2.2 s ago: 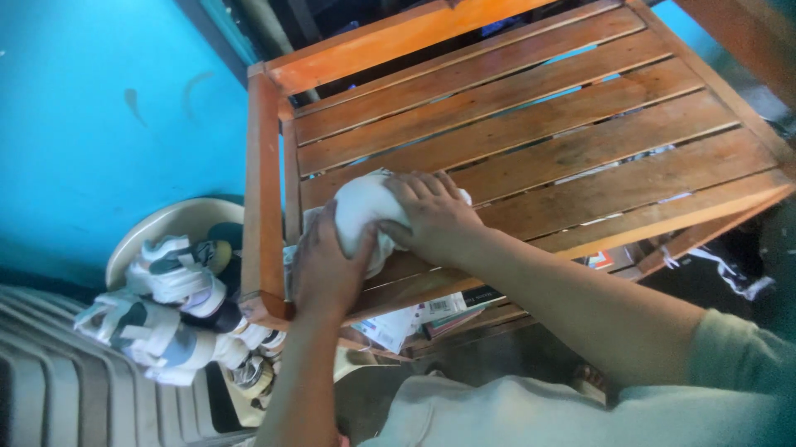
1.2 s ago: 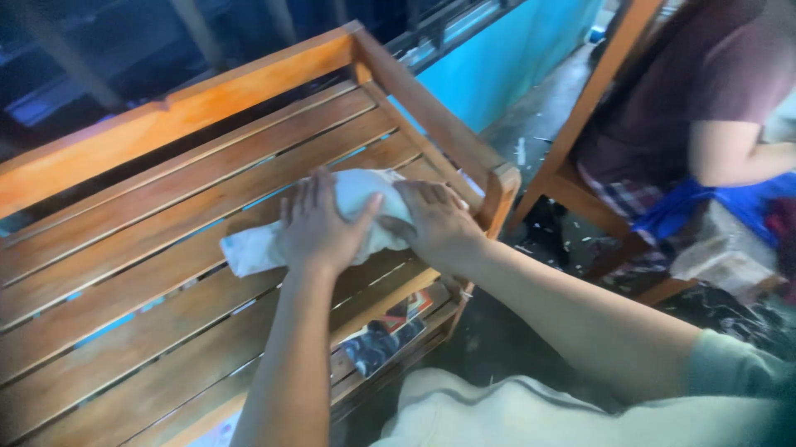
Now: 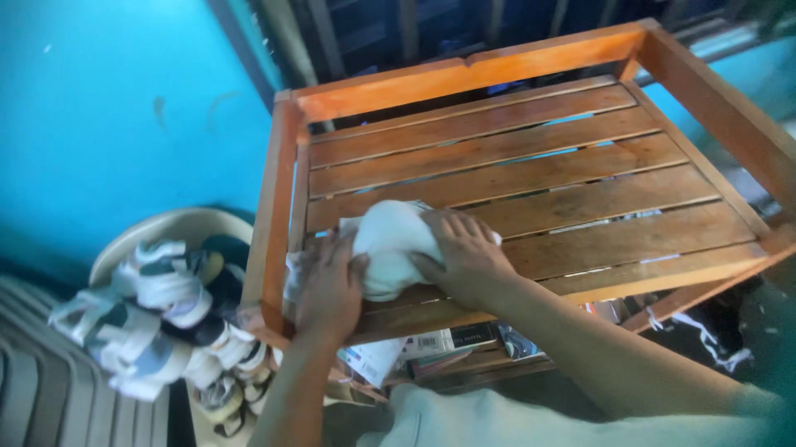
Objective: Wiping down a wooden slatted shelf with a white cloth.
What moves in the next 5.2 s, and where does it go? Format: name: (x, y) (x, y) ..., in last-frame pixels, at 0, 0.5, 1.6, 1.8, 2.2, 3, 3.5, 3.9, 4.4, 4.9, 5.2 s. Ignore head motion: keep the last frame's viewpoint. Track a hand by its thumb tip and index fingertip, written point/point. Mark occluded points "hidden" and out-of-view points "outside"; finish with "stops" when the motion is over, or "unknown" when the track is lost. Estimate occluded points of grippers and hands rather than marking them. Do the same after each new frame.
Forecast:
white cloth: (391, 246) (423, 264) (559, 249) (468, 244) (441, 184) (475, 134) (463, 149) (455, 196) (457, 262) (485, 218) (509, 168)
left hand: (367, 256)/(352, 234) (415, 222)/(374, 229) (565, 249)/(547, 211) (468, 239)/(445, 209) (436, 171)/(411, 156) (470, 118)/(446, 129) (459, 135)/(438, 139) (444, 188)/(425, 181) (457, 229)/(444, 240) (479, 169)/(472, 175) (506, 128)/(494, 133)
right hand: (414, 259)/(424, 216) (440, 281)/(438, 235) (592, 279)/(603, 236) (490, 264)/(499, 216) (455, 191)/(468, 154) (487, 131)/(493, 110) (478, 156)/(494, 132) (470, 208)/(486, 177) (464, 267)/(495, 253) (493, 204)/(513, 186) (521, 151)/(533, 145)

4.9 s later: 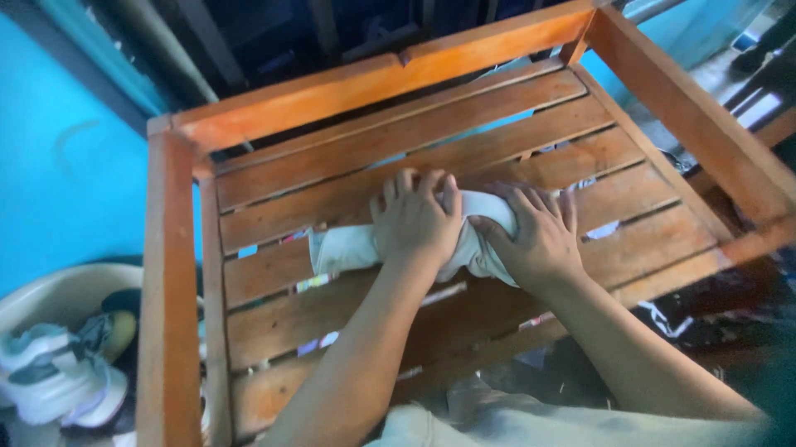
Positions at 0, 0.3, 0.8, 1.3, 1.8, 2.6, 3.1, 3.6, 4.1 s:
white cloth: (463, 230) (477, 162) (482, 132) (473, 184) (458, 284) (453, 166) (448, 147) (449, 186) (414, 273)
left hand: (450, 176)/(440, 177) (469, 117)/(455, 121) (471, 90)/(460, 118) (465, 168)/(443, 162) (449, 283)/(431, 244) (475, 165)/(432, 140) (461, 155)/(417, 119) (476, 204)/(417, 176) (410, 261)/(389, 226)
right hand: (472, 215)/(489, 188) (491, 143)/(500, 133) (494, 114)/(507, 100) (491, 186)/(506, 155) (481, 318)/(501, 254) (478, 163)/(471, 126) (472, 139)/(466, 102) (496, 197)/(495, 160) (430, 313)/(431, 248)

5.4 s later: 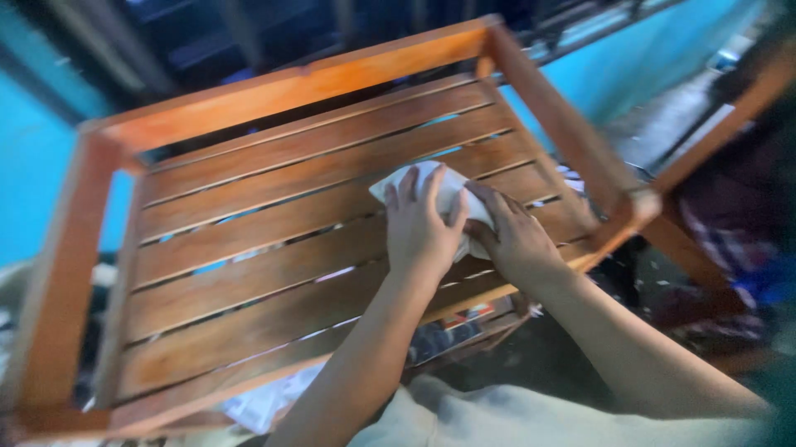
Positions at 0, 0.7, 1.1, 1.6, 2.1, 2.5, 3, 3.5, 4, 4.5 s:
white cloth: (444, 205) (452, 201) (312, 247) (215, 273) (351, 237) (484, 210) (452, 230) (274, 289) (226, 285) (369, 265)
left hand: (466, 195)/(443, 167) (463, 215)/(435, 180) (338, 253)/(288, 228) (225, 265)/(185, 226) (340, 207)/(334, 195) (475, 177)/(470, 165) (443, 210)/(437, 182) (231, 271)/(237, 246) (181, 259)/(176, 241) (360, 240)/(364, 215)
right hand: (467, 224)/(473, 191) (472, 223)/(490, 179) (347, 258)/(341, 200) (218, 245)/(229, 218) (370, 223)/(368, 200) (510, 201)/(512, 169) (440, 199)/(451, 168) (240, 266)/(253, 231) (194, 260)/(202, 248) (373, 238)/(376, 225)

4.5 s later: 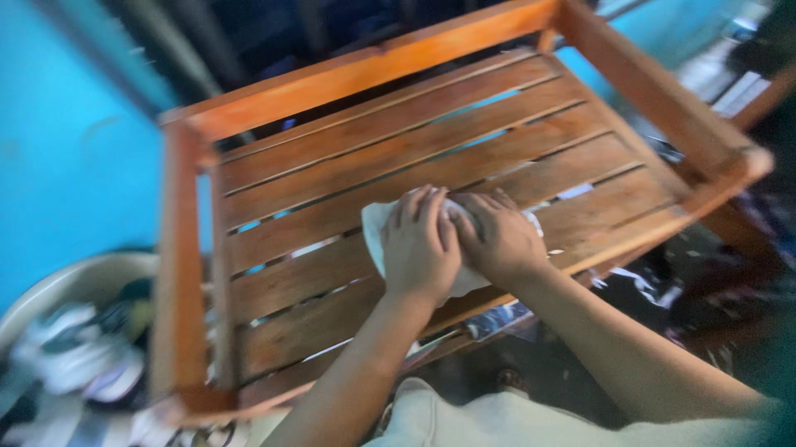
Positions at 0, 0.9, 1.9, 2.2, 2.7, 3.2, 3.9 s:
white cloth: (453, 242) (543, 142) (442, 227) (386, 254) (341, 283) (442, 266) (557, 198)
left hand: (444, 217)/(444, 192) (546, 108)/(536, 105) (431, 192)/(438, 193) (365, 229)/(370, 222) (317, 261)/(320, 242) (416, 243)/(425, 225) (544, 169)/(540, 163)
right hand: (459, 214)/(454, 203) (553, 107)/(547, 101) (445, 196)/(449, 190) (377, 224)/(384, 215) (332, 265)/(333, 238) (443, 253)/(438, 226) (576, 165)/(563, 157)

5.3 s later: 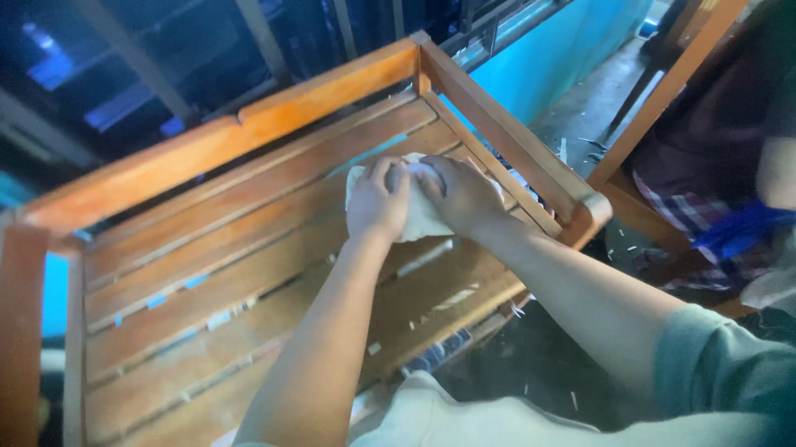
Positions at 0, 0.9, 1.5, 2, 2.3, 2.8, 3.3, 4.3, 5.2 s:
white cloth: (417, 197) (470, 276) (416, 182) (416, 181) (411, 190) (439, 275) (404, 260) (380, 171) (453, 306)
left hand: (405, 167)/(403, 169) (451, 246)/(416, 251) (397, 151)/(372, 160) (395, 150)/(374, 155) (384, 166)/(360, 174) (414, 261)/(383, 251) (381, 223)/(364, 213) (369, 135)/(354, 139) (436, 288)/(411, 271)
right hand: (424, 171)/(425, 166) (568, 115)/(563, 101) (576, 73)/(571, 59) (624, 101)/(621, 91) (647, 82)/(649, 77) (515, 261)/(530, 266) (405, 237)/(408, 209) (383, 153)/(394, 131) (486, 311)/(481, 269)

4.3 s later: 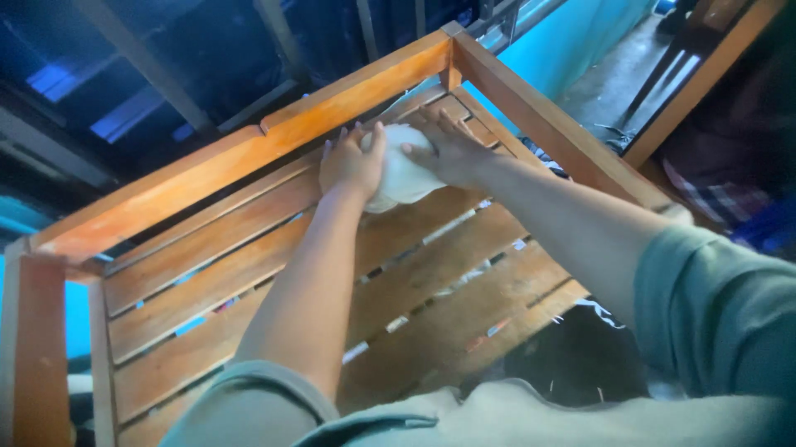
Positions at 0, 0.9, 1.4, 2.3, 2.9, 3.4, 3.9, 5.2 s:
white cloth: (397, 166) (486, 310) (495, 295) (460, 179) (475, 173) (469, 235) (480, 269) outside
left hand: (385, 128)/(367, 133) (469, 293)/(437, 273) (474, 271)/(449, 252) (451, 134)/(441, 130) (466, 137)/(484, 132) (540, 204)/(487, 198) (520, 230)/(503, 223) (221, 423)/(229, 403)
right hand: (402, 147)/(411, 124) (524, 316)/(514, 269) (515, 283)/(514, 249) (472, 156)/(486, 136) (488, 161)/(508, 142) (500, 246)/(512, 211) (521, 298)/(525, 247) outside/(265, 420)

